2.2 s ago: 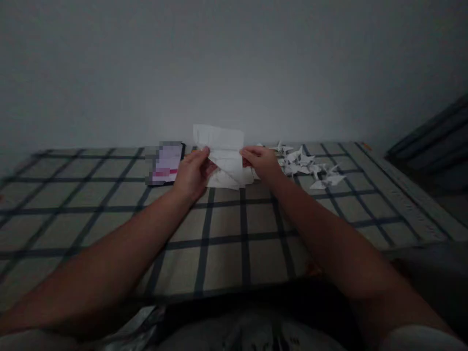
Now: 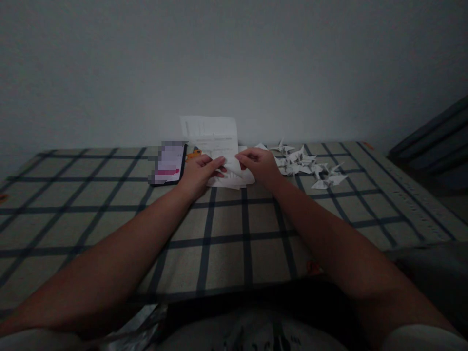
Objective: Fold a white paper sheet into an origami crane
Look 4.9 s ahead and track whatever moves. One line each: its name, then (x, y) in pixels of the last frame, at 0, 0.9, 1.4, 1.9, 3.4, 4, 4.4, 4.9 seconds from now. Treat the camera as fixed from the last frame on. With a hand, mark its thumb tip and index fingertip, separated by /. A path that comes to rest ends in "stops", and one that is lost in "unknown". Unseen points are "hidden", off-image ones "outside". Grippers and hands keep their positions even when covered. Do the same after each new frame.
white printed paper sheet: (216, 143) (210, 138) (209, 136) (210, 133) (202, 134) (200, 135) (205, 136) (222, 149)
left hand: (227, 158)/(223, 165) (226, 160)/(220, 171) (233, 164)/(226, 174) (232, 167)/(225, 175) (228, 162)/(224, 171) (227, 162)/(222, 172) (210, 146)/(200, 161) (226, 161)/(221, 168)
right hand: (236, 156)/(237, 163) (232, 162)/(233, 168) (233, 160)/(235, 169) (231, 160)/(232, 164) (231, 170)/(232, 173) (228, 168)/(233, 175) (228, 175)/(235, 179) (235, 154)/(238, 163)

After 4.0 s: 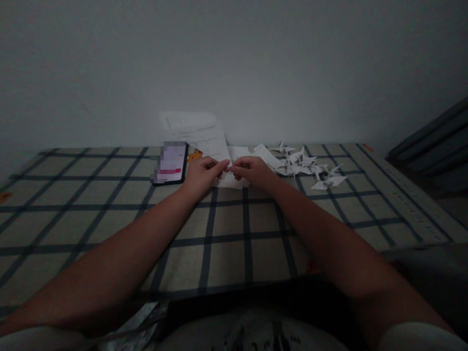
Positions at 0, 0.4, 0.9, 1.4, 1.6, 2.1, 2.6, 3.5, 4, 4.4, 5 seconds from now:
white printed paper sheet: (202, 136) (207, 137) (224, 150) (224, 150) (227, 150) (224, 152) (223, 154) (228, 155) (229, 150) (227, 156) (226, 152)
left hand: (229, 162)/(223, 173) (212, 147)/(201, 161) (227, 162)/(223, 168) (228, 161)/(223, 168) (224, 155)/(222, 165) (211, 146)/(209, 156) (203, 142)/(202, 155) (232, 163)/(225, 174) (234, 166)/(224, 175) (230, 159)/(224, 173) (215, 148)/(212, 160)
right hand: (229, 169)/(234, 175) (230, 175)/(236, 179) (236, 154)/(239, 163) (237, 155)/(236, 161) (237, 155)/(238, 162) (237, 155)/(240, 164) (237, 157)/(242, 166) (238, 153)/(242, 161) (240, 151)/(240, 156) (239, 153)/(239, 160) (238, 156)/(239, 162)

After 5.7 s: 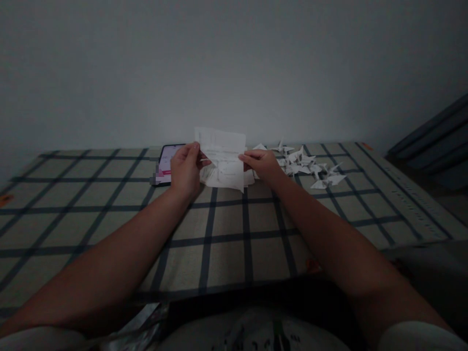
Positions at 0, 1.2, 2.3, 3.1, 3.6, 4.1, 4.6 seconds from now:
white printed paper sheet: (223, 155) (221, 149) (221, 139) (226, 133) (223, 135) (222, 142) (226, 145)
left hand: (199, 140)/(200, 150) (232, 161)/(224, 172) (236, 170)/(228, 176) (237, 179)/(227, 175) (227, 158)/(221, 163) (218, 153)/(215, 165) (213, 142)/(210, 158)
right hand: (238, 156)/(241, 165) (234, 159)/(236, 169) (233, 157)/(237, 169) (235, 154)/(238, 166) (235, 155)/(237, 165) (237, 150)/(239, 161) (241, 144)/(247, 162)

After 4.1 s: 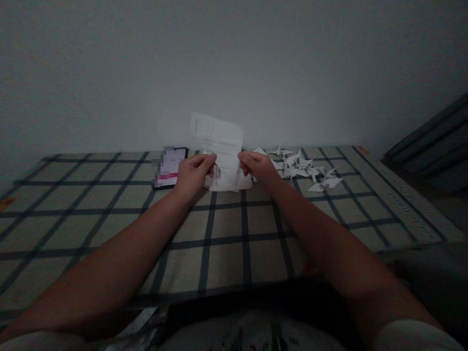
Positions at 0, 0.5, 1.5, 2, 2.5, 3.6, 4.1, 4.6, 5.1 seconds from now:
white printed paper sheet: (222, 146) (226, 149) (227, 154) (228, 155) (232, 150) (232, 151) (224, 154) (221, 164) (219, 165)
left hand: (218, 157)/(214, 169) (213, 147)/(210, 162) (215, 164)/(210, 166) (216, 162)/(211, 163) (216, 164)/(210, 166) (222, 175)/(221, 166) (222, 172)/(218, 170) (227, 177)/(223, 179) (230, 179)/(229, 178)
right hand: (236, 154)/(239, 164) (240, 149)/(246, 165) (239, 158)/(241, 162) (240, 157)/(240, 160) (244, 151)/(247, 154) (242, 154)/(246, 143) (237, 154)/(237, 151) (232, 164)/(234, 169) (232, 161)/(233, 164)

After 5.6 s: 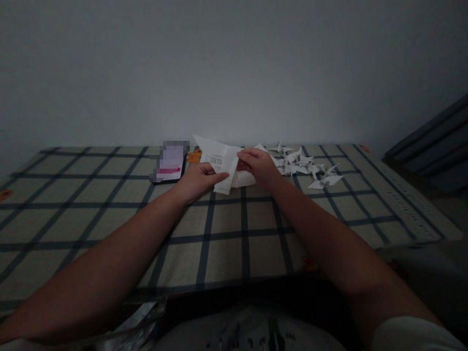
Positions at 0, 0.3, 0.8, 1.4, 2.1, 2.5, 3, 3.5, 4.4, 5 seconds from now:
white printed paper sheet: (220, 160) (218, 159) (217, 160) (209, 156) (209, 151) (216, 139) (207, 140) (218, 139) (232, 176) (234, 177)
left hand: (232, 175)/(229, 174) (231, 173)/(228, 170) (226, 169)/(223, 171) (223, 166)/(219, 169) (224, 160)/(220, 161) (229, 148)/(224, 152) (219, 146)/(217, 153) (224, 149)/(221, 151) (238, 165)/(231, 165) (239, 167)/(232, 171)
right hand: (234, 153)/(236, 156) (233, 153)/(233, 158) (229, 161)/(232, 167) (228, 166)/(228, 170) (228, 165)/(229, 167) (235, 158)/(233, 156) (239, 157)/(233, 148) (240, 155)/(239, 155) (240, 150)/(241, 153) (243, 148)/(242, 153)

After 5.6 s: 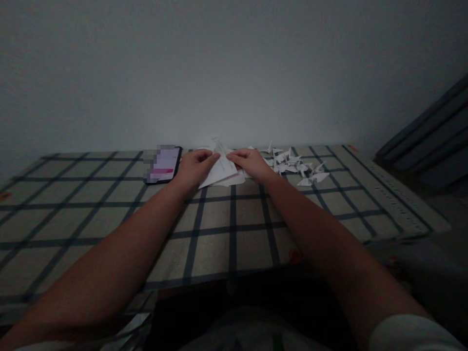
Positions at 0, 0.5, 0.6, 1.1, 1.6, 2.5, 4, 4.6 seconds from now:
white printed paper sheet: (219, 166) (217, 163) (217, 163) (213, 158) (218, 176) (213, 165) (220, 163) (219, 172)
left hand: (220, 156)/(216, 162) (217, 154)/(212, 160) (217, 154)/(212, 160) (212, 150)/(208, 155) (221, 158)/(219, 158) (207, 145)/(203, 148) (207, 144)/(202, 144) (223, 158)/(222, 159)
right hand: (225, 157)/(226, 161) (224, 159)/(228, 164) (224, 159)/(228, 164) (226, 159)/(236, 170) (224, 164)/(227, 167) (226, 161)/(229, 165) (227, 154)/(234, 157) (228, 147)/(228, 154)

